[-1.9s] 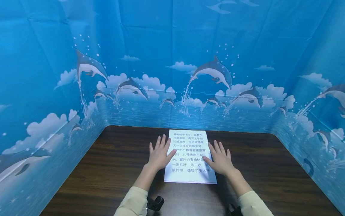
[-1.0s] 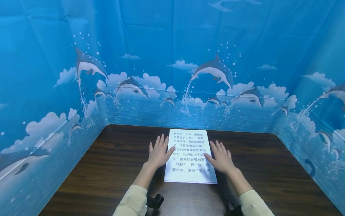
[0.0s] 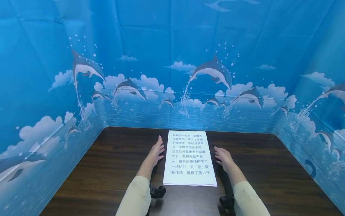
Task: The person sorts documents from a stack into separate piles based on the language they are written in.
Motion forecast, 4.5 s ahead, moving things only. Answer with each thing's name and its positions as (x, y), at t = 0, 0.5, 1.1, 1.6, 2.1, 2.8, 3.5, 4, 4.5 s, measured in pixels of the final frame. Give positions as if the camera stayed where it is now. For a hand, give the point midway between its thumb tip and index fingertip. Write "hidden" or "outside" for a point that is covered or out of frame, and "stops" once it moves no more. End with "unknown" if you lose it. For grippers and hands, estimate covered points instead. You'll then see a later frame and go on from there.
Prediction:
white sheet with Chinese text: (189, 156) (189, 156) (189, 156) (190, 158) (189, 158) (183, 155) (167, 151) (154, 149) (145, 150)
left hand: (158, 139) (160, 142) (159, 144) (164, 149) (165, 154) (157, 153) (141, 148) (128, 146) (118, 147)
right hand: (213, 148) (215, 149) (214, 150) (206, 155) (203, 157) unknown

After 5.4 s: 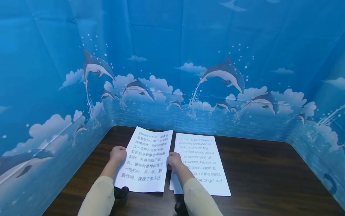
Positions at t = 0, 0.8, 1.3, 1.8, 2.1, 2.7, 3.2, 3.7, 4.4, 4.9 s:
right hand: (163, 157) (165, 157) (166, 156) (172, 147) (186, 140) (210, 136) (218, 139) (220, 147) (221, 154) (221, 155)

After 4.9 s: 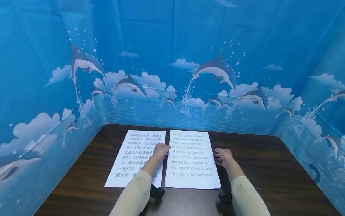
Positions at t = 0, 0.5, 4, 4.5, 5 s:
white sheet with English text: (191, 158) (192, 160) (235, 163) (239, 168) (240, 171)
left hand: (165, 147) (166, 154) (206, 155) (210, 161) (211, 161)
right hand: (214, 151) (208, 156) unknown

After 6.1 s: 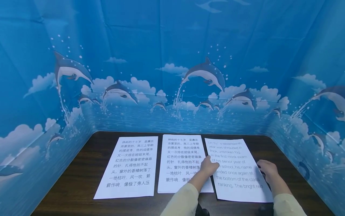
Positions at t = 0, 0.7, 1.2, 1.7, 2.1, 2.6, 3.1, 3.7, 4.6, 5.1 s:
left hand: (210, 161) (202, 151) (181, 144) (164, 144) (156, 149) (157, 152) (156, 152) (159, 156) (157, 158) (154, 153)

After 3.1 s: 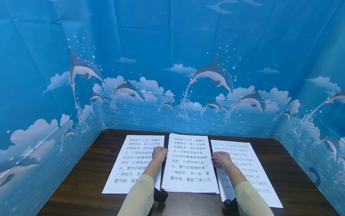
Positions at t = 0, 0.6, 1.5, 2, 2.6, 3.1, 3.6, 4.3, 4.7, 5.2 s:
white sheet with Chinese text: (189, 161) (189, 165) (189, 164) (188, 161) (180, 156) (171, 156) (163, 156) (153, 156) (148, 158) (145, 160)
left hand: (162, 150) (165, 155) (163, 156) (160, 152) (153, 149) (143, 149) (135, 149) (124, 148) (120, 149) (117, 150)
right hand: (210, 155) (207, 160) (207, 161) (205, 158) (198, 154) (189, 152) (182, 152) (172, 154) (168, 155) (165, 155)

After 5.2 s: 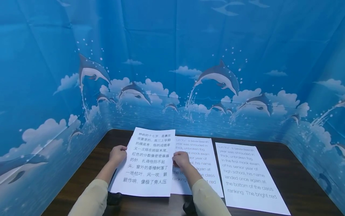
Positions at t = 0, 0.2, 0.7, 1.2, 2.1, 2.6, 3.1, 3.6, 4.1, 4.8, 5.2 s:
right hand: (169, 156) (167, 158) (166, 158) (164, 161) (162, 161) (169, 158) (184, 152) (197, 151) (205, 152) (210, 157) (212, 159)

